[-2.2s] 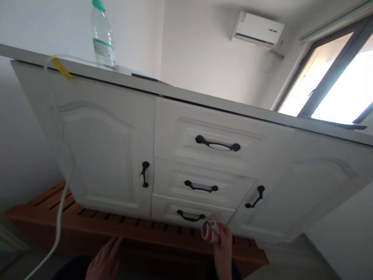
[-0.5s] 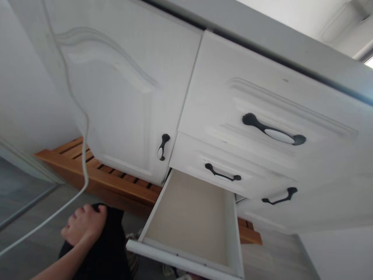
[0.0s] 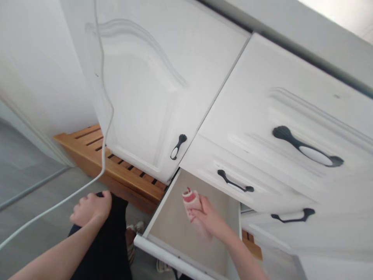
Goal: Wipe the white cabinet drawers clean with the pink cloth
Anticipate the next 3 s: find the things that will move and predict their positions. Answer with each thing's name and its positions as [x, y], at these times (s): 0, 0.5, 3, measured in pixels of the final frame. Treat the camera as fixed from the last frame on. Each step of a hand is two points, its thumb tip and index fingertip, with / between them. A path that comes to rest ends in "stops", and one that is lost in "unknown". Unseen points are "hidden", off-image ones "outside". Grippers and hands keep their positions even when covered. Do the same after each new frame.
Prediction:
pink cloth: [194, 208] [180, 177] [187, 176]
left hand: [110, 191]/[93, 199] [103, 189]/[92, 198] [105, 197]/[91, 193]
right hand: [195, 209]/[193, 200] [179, 182]/[176, 178] [185, 177]/[184, 175]

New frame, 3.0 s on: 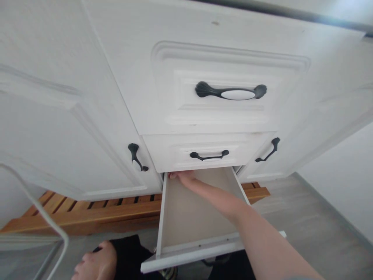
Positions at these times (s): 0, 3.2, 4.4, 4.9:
pink cloth: [173, 176] [168, 224] [147, 268] [283, 255]
left hand: [105, 248]/[88, 256] [103, 242]/[95, 253] [105, 244]/[95, 252] [108, 241]/[95, 249]
right hand: [171, 178]/[170, 177] [158, 225]/[158, 218] [167, 268]/[153, 264] [280, 243]/[282, 253]

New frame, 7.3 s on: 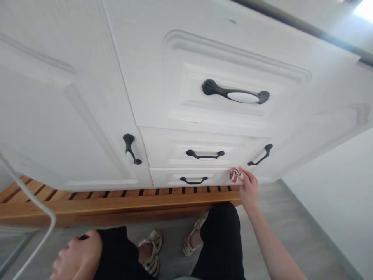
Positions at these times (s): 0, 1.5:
pink cloth: [236, 176] [218, 188]
right hand: [243, 181]/[239, 171] [226, 193]/[218, 184]

